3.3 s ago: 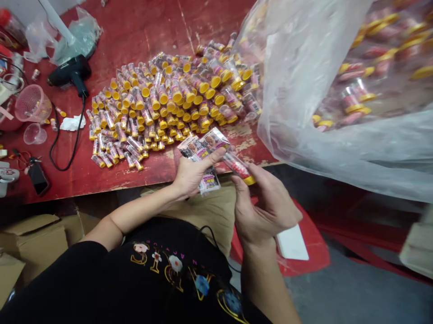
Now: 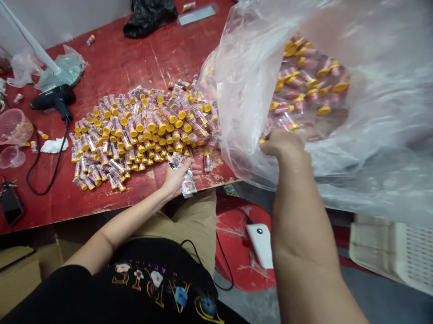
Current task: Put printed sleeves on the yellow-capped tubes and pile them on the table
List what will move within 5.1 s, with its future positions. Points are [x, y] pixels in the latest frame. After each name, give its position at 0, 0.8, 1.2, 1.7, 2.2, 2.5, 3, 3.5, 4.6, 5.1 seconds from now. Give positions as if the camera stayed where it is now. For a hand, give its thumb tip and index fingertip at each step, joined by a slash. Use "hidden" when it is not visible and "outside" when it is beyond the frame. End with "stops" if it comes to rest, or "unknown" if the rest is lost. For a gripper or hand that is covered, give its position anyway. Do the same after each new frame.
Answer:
stack of printed sleeves: [183, 175] [181, 185] [171, 183] [163, 188] [164, 189] [165, 191] [168, 194] [170, 196] [176, 187] [166, 184]
yellow-capped tube: hidden [215, 177] [206, 185] [204, 193] [208, 204] [205, 198] [223, 205] [215, 202] [199, 171] hidden
printed sleeve: hidden hidden [181, 179] [183, 181] [187, 187] [183, 186] [190, 195] [197, 195] [197, 170] hidden
left hand: [195, 157]/[196, 162] [195, 167]/[196, 176] [183, 169]/[183, 181] [179, 170]/[171, 183] [187, 177]/[178, 183] [185, 174]/[176, 182] [188, 178]/[181, 185] [192, 184]/[185, 184] [188, 167]/[186, 167] [177, 170]/[175, 170]

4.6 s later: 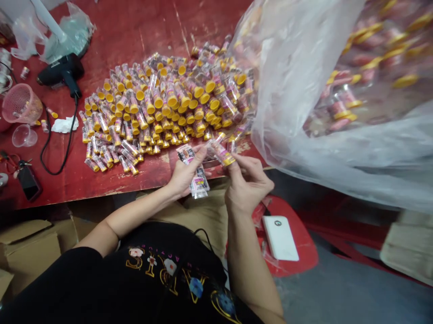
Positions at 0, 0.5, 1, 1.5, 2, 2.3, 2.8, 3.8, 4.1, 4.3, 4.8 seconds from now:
stack of printed sleeves: [194, 171] [181, 168] [190, 166] [184, 171] [182, 170] [186, 173] [187, 173] [188, 172] [189, 171] [193, 174] [197, 175]
yellow-capped tube: hidden hidden [385, 86] [219, 162] [234, 168] [228, 173] [234, 175] [241, 183] [232, 177] [230, 177] [222, 162]
printed sleeve: hidden hidden hidden [205, 151] [196, 150] [202, 154] [207, 158] [212, 161] [215, 162] [212, 155] [219, 158]
left hand: [211, 149]/[207, 149] [194, 153]/[193, 153] [211, 147]/[203, 149] [210, 153]/[203, 152] [199, 141]/[194, 149] [207, 147]/[199, 151] [211, 152]/[202, 152] [211, 151]/[205, 154] [212, 155]/[206, 154] [220, 156]/[210, 157] [230, 171]/[218, 165]

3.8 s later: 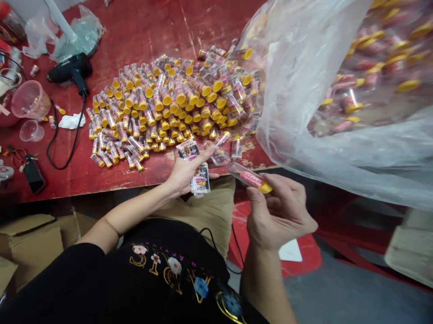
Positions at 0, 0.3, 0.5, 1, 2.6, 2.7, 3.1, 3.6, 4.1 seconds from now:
stack of printed sleeves: [195, 167] [196, 167] [200, 169] [204, 169] [200, 151] [209, 149] [209, 152] [194, 163] [199, 167]
yellow-capped tube: [249, 177] [240, 171] [237, 171] [229, 156] hidden hidden hidden hidden hidden
yellow-capped tube: hidden hidden hidden hidden [368, 79] [310, 122] [255, 149] [266, 154] [255, 171]
printed sleeve: hidden hidden hidden hidden hidden hidden [227, 140] [218, 148] [229, 156]
left hand: [220, 146]/[212, 149] [220, 150]/[214, 150] [229, 150]/[217, 152] [239, 164]/[225, 161] [226, 125]/[216, 132] [233, 124]/[220, 133] [237, 126]/[211, 133] [224, 130]/[202, 146] [235, 144]/[215, 152]
right hand: [246, 185]/[261, 175] [237, 185]/[252, 172] [235, 185]/[255, 171] [236, 169]/[240, 160] [328, 70]/[308, 87] [270, 114]/[276, 117] [233, 134]/[226, 137] [249, 157]/[247, 139] [245, 180]/[257, 163]

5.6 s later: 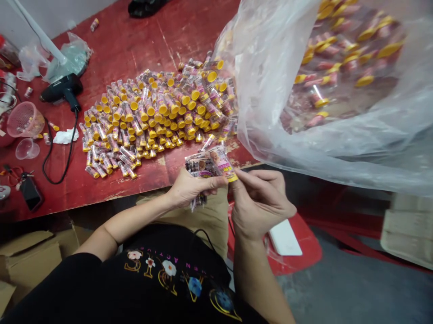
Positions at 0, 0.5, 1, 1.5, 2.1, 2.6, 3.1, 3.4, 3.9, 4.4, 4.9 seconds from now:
stack of printed sleeves: [199, 174] [198, 157] [182, 159] [187, 150] [178, 157] [179, 165] [172, 165] [178, 165] [181, 177] [182, 176] [182, 172]
yellow-capped tube: [225, 165] [220, 145] hidden hidden hidden hidden hidden hidden hidden hidden hidden
printed sleeve: [222, 160] [217, 143] hidden hidden hidden hidden hidden hidden hidden hidden hidden
yellow-capped tube: hidden hidden hidden hidden [215, 164] [213, 163] [229, 164] [225, 168] [232, 174] [211, 178] [207, 163]
printed sleeve: hidden hidden hidden hidden [192, 153] [192, 156] [207, 155] [205, 162] [204, 167] [207, 172] [206, 161]
left hand: [237, 181]/[216, 178] [233, 158]/[214, 160] [192, 140]/[195, 139] [192, 131]/[195, 129] [180, 139]/[183, 140] [188, 144]/[183, 145] [188, 145]/[181, 162] [206, 151]/[195, 162] [201, 157]/[192, 169] [210, 160]/[200, 173] [208, 159]/[204, 159]
right hand: [228, 174]/[235, 167] [225, 152]/[229, 152] [304, 57]/[297, 70] [301, 90]/[282, 106] [200, 155]/[201, 157] [198, 154]/[195, 153] [216, 153]/[215, 156] [208, 158]/[206, 164] [240, 174]/[256, 168] [217, 191]/[220, 177] [209, 174]/[212, 165]

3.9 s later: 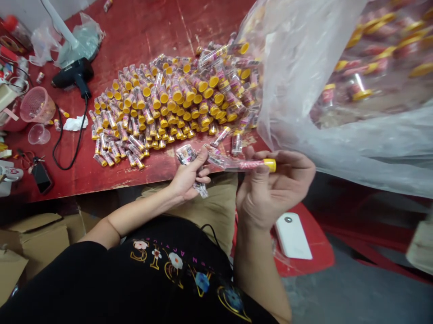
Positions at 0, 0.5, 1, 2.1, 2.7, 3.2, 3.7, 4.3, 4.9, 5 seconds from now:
stack of printed sleeves: [191, 167] [193, 166] [194, 162] [197, 146] [190, 153] [196, 158] [199, 157] [196, 153] [199, 152] [199, 150]
yellow-capped tube: [250, 166] [225, 169] [221, 154] hidden hidden hidden hidden hidden hidden hidden
yellow-capped tube: hidden hidden hidden [299, 113] [246, 142] [265, 145] [278, 160] [247, 164] [243, 166] [242, 165]
printed sleeve: hidden hidden hidden hidden [217, 138] [223, 143] [228, 143] [225, 142] [226, 141] [226, 138]
left hand: [216, 147]/[204, 159] [226, 150]/[212, 164] [224, 148]/[218, 150] [211, 127]/[208, 130] [218, 124]/[200, 146] [225, 125]/[203, 148] [229, 127]/[208, 147] [237, 133]/[214, 150] [238, 139]/[215, 157] [239, 140]/[215, 157]
right hand: [259, 165]/[279, 160] [230, 184]/[235, 170] [223, 165]/[227, 156] [234, 123]/[240, 125] [222, 131]/[224, 142] [270, 151]/[282, 132] [264, 166]/[296, 150] [255, 180]/[259, 171] [247, 178]/[257, 164] [246, 178]/[256, 158]

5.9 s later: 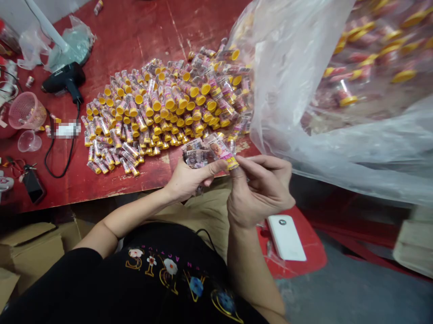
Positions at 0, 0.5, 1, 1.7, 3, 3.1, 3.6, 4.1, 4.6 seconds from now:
stack of printed sleeves: [196, 159] [189, 156] [184, 152] [186, 158] [173, 172] [172, 170] [179, 166] [183, 166] [187, 171]
yellow-capped tube: [223, 152] [214, 148] [210, 142] hidden hidden hidden hidden hidden hidden
printed sleeve: [219, 148] [211, 144] [207, 139] hidden hidden hidden hidden hidden hidden
yellow-capped tube: hidden hidden hidden hidden [234, 181] [232, 179] [229, 167] [226, 176] [231, 180]
printed sleeve: hidden hidden hidden hidden [197, 164] [199, 167] [195, 155] [207, 158] [210, 166]
left hand: [238, 165]/[218, 161] [225, 158]/[212, 142] [217, 142]/[206, 129] [189, 135]/[201, 131] [196, 158]/[192, 158] [196, 159]/[191, 157] [195, 143]/[190, 154] [197, 146]/[196, 151] [217, 158]/[205, 154]
right hand: [230, 162]/[238, 156] [222, 160]/[227, 151] [222, 149]/[223, 139] unknown

